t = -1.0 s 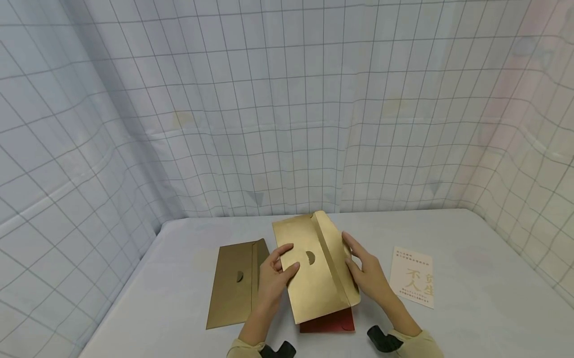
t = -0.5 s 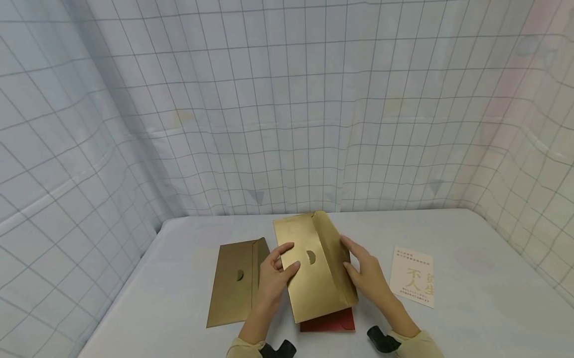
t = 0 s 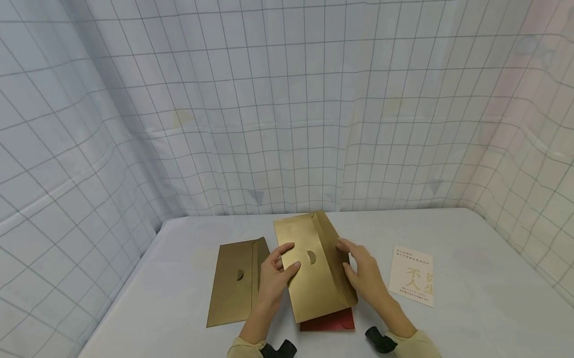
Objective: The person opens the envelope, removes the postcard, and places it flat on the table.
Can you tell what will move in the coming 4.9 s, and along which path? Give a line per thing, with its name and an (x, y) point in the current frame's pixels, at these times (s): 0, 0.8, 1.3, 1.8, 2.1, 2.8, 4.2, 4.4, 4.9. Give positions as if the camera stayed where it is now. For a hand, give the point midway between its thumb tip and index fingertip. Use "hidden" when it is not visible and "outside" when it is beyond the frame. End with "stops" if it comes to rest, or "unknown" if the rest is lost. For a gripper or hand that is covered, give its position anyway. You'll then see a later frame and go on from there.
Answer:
gold envelope: (315, 266) (319, 273) (327, 278) (329, 278) (330, 278) (329, 279) (323, 278) (322, 278) (319, 277)
left hand: (288, 255) (296, 259) (305, 263) (306, 264) (307, 264) (305, 264) (298, 264) stops
right hand: (332, 251) (327, 252) (325, 255) (324, 260) (326, 261) (326, 263) (330, 262) (331, 262) (335, 260)

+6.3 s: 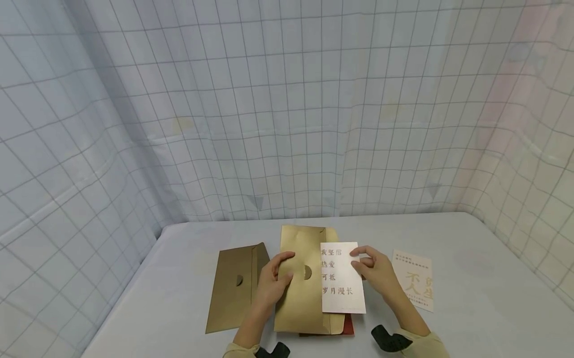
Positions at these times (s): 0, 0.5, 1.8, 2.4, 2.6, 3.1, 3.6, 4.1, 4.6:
gold envelope: (308, 278) (305, 278) (283, 272) (271, 271) (269, 271) (262, 272) (254, 275) (244, 277) (235, 281)
pale postcard with red writing: (342, 277) (343, 276) (365, 265) (378, 264) (382, 263) (393, 264) (401, 266) (409, 269) (411, 273)
left hand: (284, 263) (282, 262) (259, 258) (248, 257) (246, 257) (237, 259) (229, 261) (219, 265) (210, 269)
right hand: (342, 259) (344, 258) (370, 248) (383, 248) (388, 249) (398, 250) (408, 254) (415, 257) (419, 262)

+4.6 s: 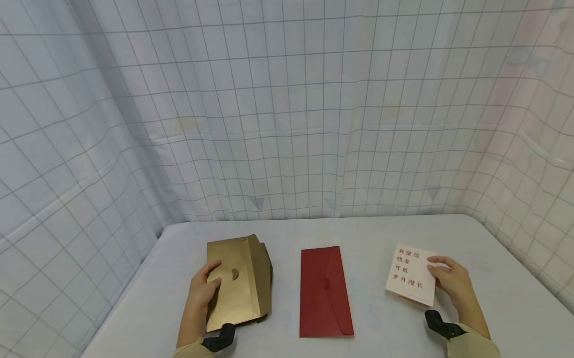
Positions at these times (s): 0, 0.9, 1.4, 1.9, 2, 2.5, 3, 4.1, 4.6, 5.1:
left hand: (211, 270) (215, 273) (211, 272) (212, 271) (213, 271) (212, 268) (223, 263) (248, 262) (262, 264) (274, 270)
right hand: (419, 263) (418, 270) (419, 269) (424, 266) (425, 266) (427, 266) (423, 261) (398, 256) (386, 258) (379, 258)

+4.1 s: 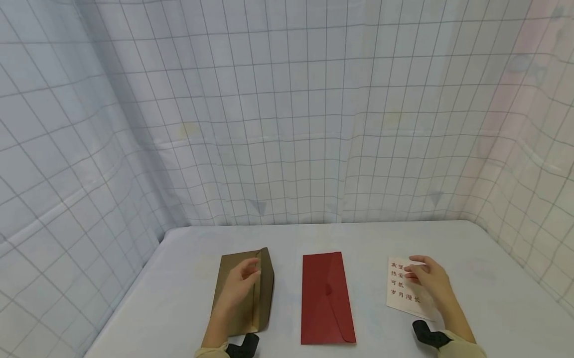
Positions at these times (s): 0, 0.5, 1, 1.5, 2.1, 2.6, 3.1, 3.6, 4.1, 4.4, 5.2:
left hand: (250, 266) (264, 269) (276, 275) (283, 278) (289, 281) (290, 282) (293, 282) (294, 282) (294, 280) (298, 281) (305, 280)
right hand: (401, 262) (389, 263) (381, 263) (369, 265) (355, 271) (346, 276) (340, 279) (335, 282) (333, 280) (332, 279) (326, 275)

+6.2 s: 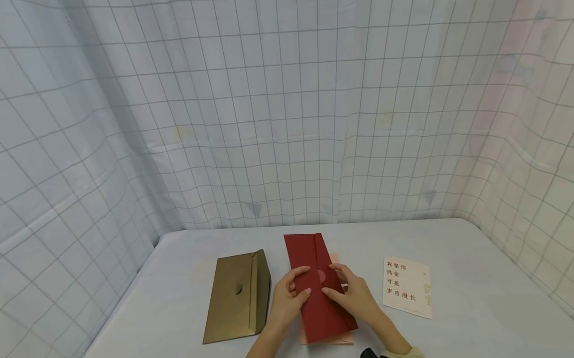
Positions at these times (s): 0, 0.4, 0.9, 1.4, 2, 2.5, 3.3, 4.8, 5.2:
left hand: (301, 279) (303, 278) (296, 273) (294, 272) (292, 270) (291, 268) (291, 268) (297, 272) (297, 274)
right hand: (315, 278) (317, 276) (328, 261) (332, 256) (339, 250) (339, 252) (334, 262) (326, 274) (325, 275)

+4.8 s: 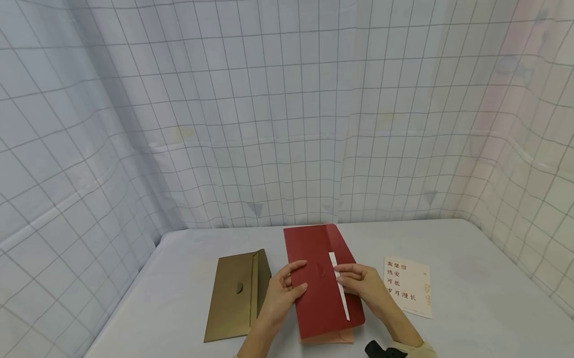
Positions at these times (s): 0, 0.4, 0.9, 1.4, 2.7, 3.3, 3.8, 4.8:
red envelope: (321, 279) (321, 281) (321, 281) (319, 281) (311, 281) (307, 279) (305, 279) (296, 276)
white postcard with dark green characters: (339, 284) (338, 286) (341, 287) (340, 288) (340, 285) (341, 281) (343, 279) (350, 274)
left hand: (298, 271) (298, 273) (297, 274) (295, 274) (286, 273) (282, 273) (279, 272) (271, 269)
right hand: (326, 273) (326, 274) (330, 273) (332, 272) (339, 268) (345, 264) (349, 263) (358, 259)

